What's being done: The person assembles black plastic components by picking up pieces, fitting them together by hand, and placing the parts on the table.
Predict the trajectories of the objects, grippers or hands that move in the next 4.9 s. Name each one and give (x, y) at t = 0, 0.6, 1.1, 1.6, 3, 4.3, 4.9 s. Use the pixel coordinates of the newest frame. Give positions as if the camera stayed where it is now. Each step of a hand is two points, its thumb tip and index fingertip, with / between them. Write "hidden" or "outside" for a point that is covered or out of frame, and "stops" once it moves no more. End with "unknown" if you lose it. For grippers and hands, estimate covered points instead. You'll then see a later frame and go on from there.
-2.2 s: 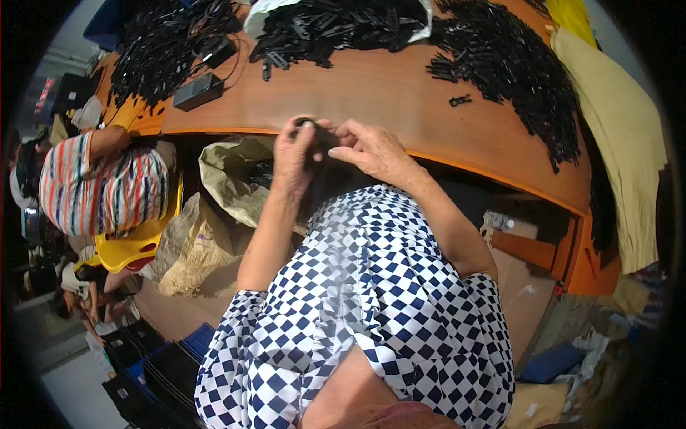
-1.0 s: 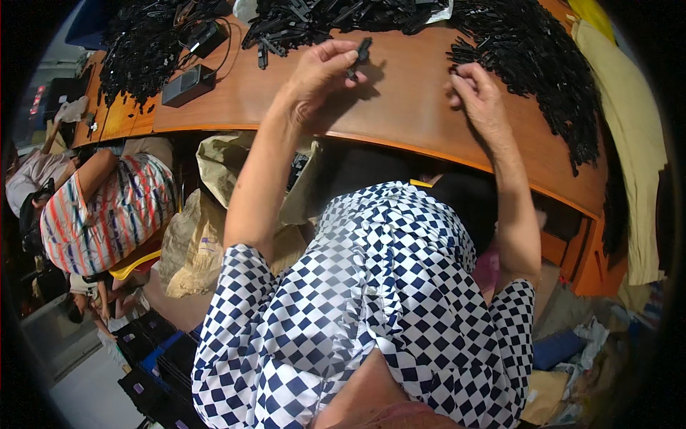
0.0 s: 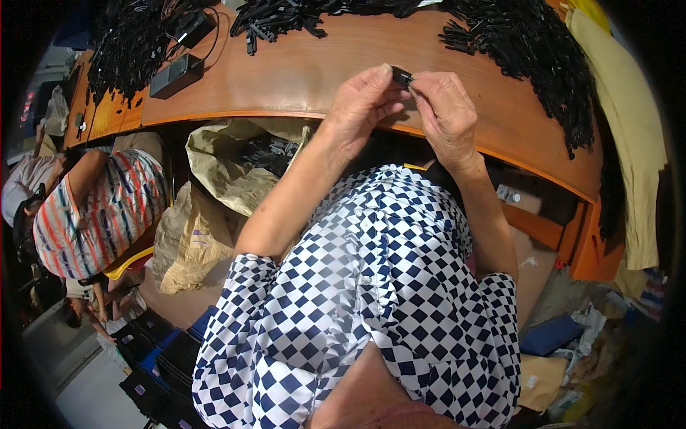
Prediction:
long black plastic piece: (398, 75) (414, 85) (388, 85) (381, 86) hidden hidden hidden
small black clip lever: (407, 80) (412, 80) (381, 79) (373, 78) hidden hidden hidden
long black plastic piece: hidden hidden hidden hidden (346, 61) (351, 46) (388, 60)
small black clip lever: hidden hidden hidden hidden (430, 85) (365, 44) (376, 56)
left hand: (391, 73)/(400, 76) (405, 74)/(404, 66) (383, 84)/(386, 68) (373, 74)/(385, 63) (342, 85)/(340, 70) (357, 54)/(354, 33) (383, 56)/(386, 47)
right hand: (416, 93)/(413, 83) (416, 92)/(425, 72) (384, 104)/(397, 93) (382, 101)/(389, 98) (439, 78)/(438, 77) (373, 51)/(367, 40) (400, 80)/(411, 67)

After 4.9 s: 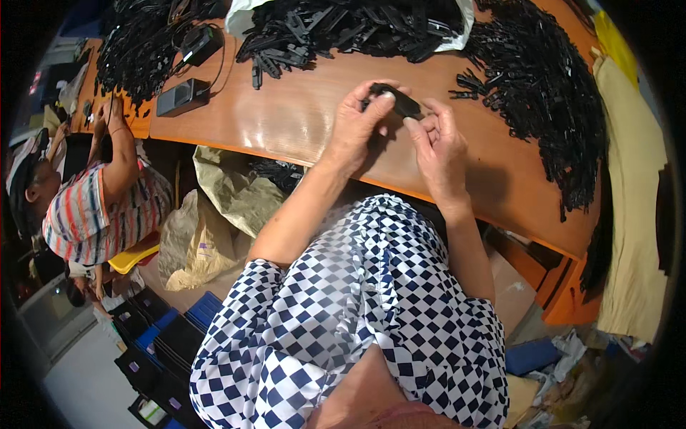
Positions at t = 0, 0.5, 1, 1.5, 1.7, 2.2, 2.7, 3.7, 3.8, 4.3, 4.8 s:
long black plastic piece: (397, 100) (393, 114) (388, 127) (373, 136) (373, 136) (361, 141) (366, 139) (370, 140) (366, 141) (357, 158) (365, 154)
small black clip lever: (386, 94) (385, 109) (382, 121) (366, 130) (366, 130) (353, 135) (359, 133) (361, 134) (356, 136) (348, 152) (357, 149)
left hand: (392, 98)/(396, 86) (381, 114)/(394, 98) (378, 124)/(392, 113) (352, 128)/(381, 123) (354, 128)/(383, 123) (341, 134)/(370, 132) (351, 134)/(373, 129) (361, 138)/(376, 129) (360, 140)/(371, 131) (349, 157)/(356, 143) (358, 146)/(366, 142)
right hand: (405, 121)/(419, 107) (381, 132)/(399, 116) (384, 139)/(388, 129) (369, 149)/(381, 145) (368, 151)/(380, 144) (355, 152)/(368, 151) (357, 158)/(377, 145) (368, 152)/(374, 140) (368, 156)/(375, 143) (357, 177)/(369, 162) (365, 172)/(368, 170)

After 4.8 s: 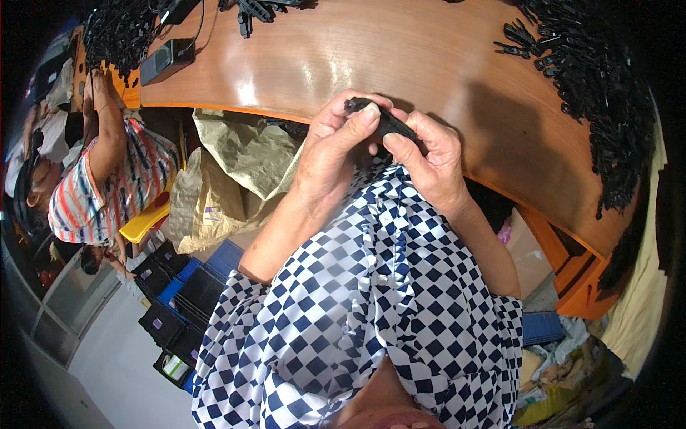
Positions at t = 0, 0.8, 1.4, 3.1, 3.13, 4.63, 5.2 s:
long black plastic piece: (384, 119) (320, 139) hidden hidden hidden hidden hidden
small black clip lever: (373, 113) (419, 109) (392, 117) (432, 57) (433, 57) (428, 75) hidden
long black plastic piece: hidden hidden hidden (426, 49) (427, 49) (435, 88) (426, 62)
small black clip lever: hidden (511, 46) (511, 46) (511, 46) (511, 46) (511, 46) (529, 42)
left hand: (373, 110)/(384, 103) (312, 123)/(327, 126) (289, 134)/(272, 131) (427, 59)/(434, 38) (428, 61)/(435, 39) (435, 72)/(446, 67) (448, 0)/outside
right hand: (383, 141)/(387, 138) (373, 156)/(386, 131) (427, 112)/(419, 99) (441, 72)/(435, 57) (442, 72)/(436, 57) (437, 114)/(448, 101) (503, 69)/(503, 62)

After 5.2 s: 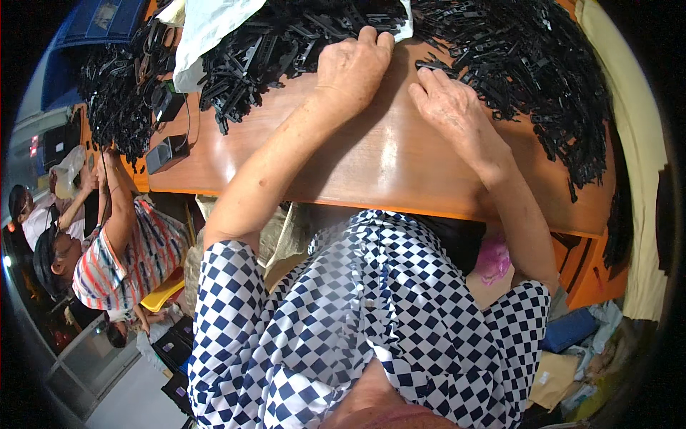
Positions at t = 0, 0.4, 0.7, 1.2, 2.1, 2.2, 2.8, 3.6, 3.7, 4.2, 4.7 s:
long black plastic piece: (362, 120) (355, 107) (358, 126) (370, 114) (355, 117) (355, 118) hidden hidden hidden hidden hidden
long black plastic piece: hidden (388, 90) (381, 117) (400, 104) (391, 118) (390, 119) (294, 174) hidden hidden hidden hidden
small black clip lever: (427, 71) (412, 105) (408, 126) (403, 113) (385, 116) (386, 115) (292, 172) hidden hidden hidden hidden
left hand: (373, 57)/(376, 47) (383, 94)/(384, 85) (377, 101)/(391, 107) (402, 115)/(402, 99) (384, 122)/(387, 97) (385, 125)/(390, 100) (314, 178)/(312, 162) (317, 89)/(341, 74) (323, 79)/(350, 69) (381, 80)/(387, 71) (378, 68)/(388, 73)
right hand: (431, 99)/(427, 93) (431, 102)/(428, 88) (408, 126)/(409, 114) (405, 118)/(411, 115) (384, 137)/(400, 116) (384, 138)/(398, 120) (402, 133)/(408, 116) (450, 71)/(450, 63) (451, 73)/(447, 65) (453, 70)/(451, 60) (439, 63)/(431, 56)

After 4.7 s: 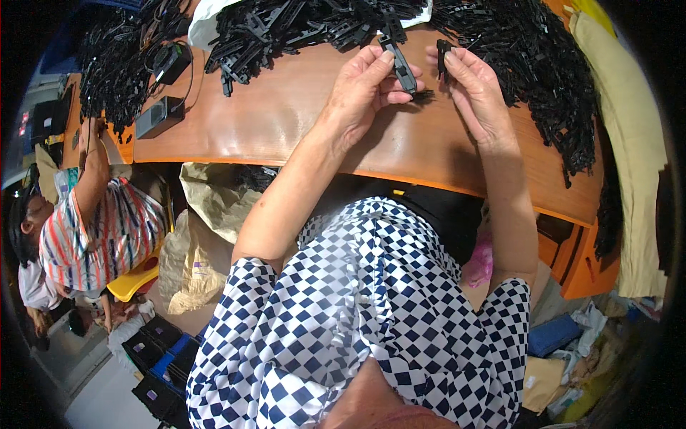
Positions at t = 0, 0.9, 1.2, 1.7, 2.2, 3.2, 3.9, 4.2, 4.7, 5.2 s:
long black plastic piece: (400, 66) (384, 74) (377, 80) (383, 87) (394, 105) hidden (393, 80) (400, 87) (389, 92) (388, 94)
small black clip lever: (443, 59) (385, 87) (376, 88) (395, 81) (410, 72) hidden hidden hidden hidden hidden
small black clip lever: (422, 97) hidden hidden hidden hidden (405, 100) (425, 81) (422, 79) (411, 85) (409, 90)
long black plastic piece: hidden hidden hidden hidden hidden hidden (419, 70) (418, 74) (415, 92) (416, 100)
left hand: (390, 55)/(398, 62) (386, 81)/(388, 72) (392, 84)/(386, 75) (394, 93)/(396, 85) (393, 103)/(398, 93) (364, 17)/(368, 12) (420, 85)/(414, 64) (430, 89)/(421, 72) (418, 90)/(416, 79) (417, 95)/(416, 84)
right hand: (447, 58)/(439, 52) (397, 89)/(396, 82) (394, 94)/(388, 91) (399, 106)/(406, 96) (388, 123)/(397, 113) (411, 111)/(413, 98) (427, 94)/(424, 81) (426, 99)/(427, 88) (418, 108)/(428, 94) (408, 115)/(416, 105)

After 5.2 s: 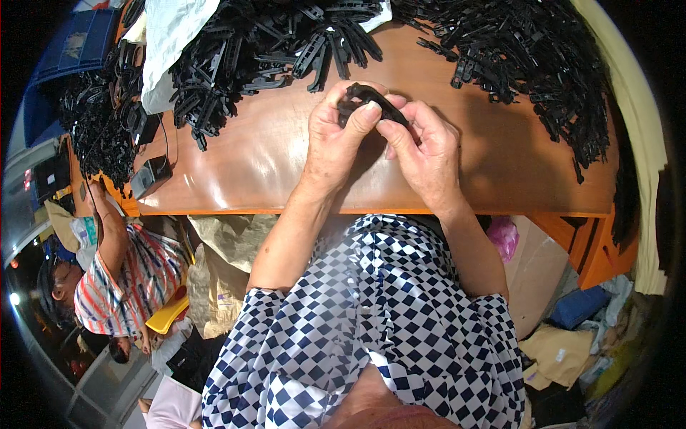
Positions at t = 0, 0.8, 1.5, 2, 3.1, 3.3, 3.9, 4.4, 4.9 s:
long black plastic piece: (346, 110) (340, 120) (336, 127) (356, 151) hidden hidden hidden hidden hidden
long black plastic piece: (382, 106) (361, 116) (345, 124) (366, 146) hidden hidden hidden hidden hidden
small black clip lever: hidden (425, 52) (393, 102) (399, 101) (365, 95) (357, 94) (336, 115) (297, 135) hidden
long black plastic piece: hidden hidden (365, 103) (398, 95) (359, 99) (352, 99) (347, 119) (309, 142) hidden
left hand: (377, 103)/(376, 89) (342, 41)/(344, 28) (367, 79)/(378, 85) (378, 107)/(387, 91) (385, 101)/(372, 80) (375, 98)/(364, 85) (344, 129)/(334, 103) (312, 145)/(303, 122) (234, 214)/(224, 201)
right hand: (377, 123)/(386, 108) (426, 53)/(422, 38) (401, 116)/(402, 102) (415, 112)/(413, 105) (387, 107)/(384, 91) (384, 108)/(377, 86) (345, 143)/(365, 123) (334, 174)/(344, 147) (488, 62)/(489, 55)

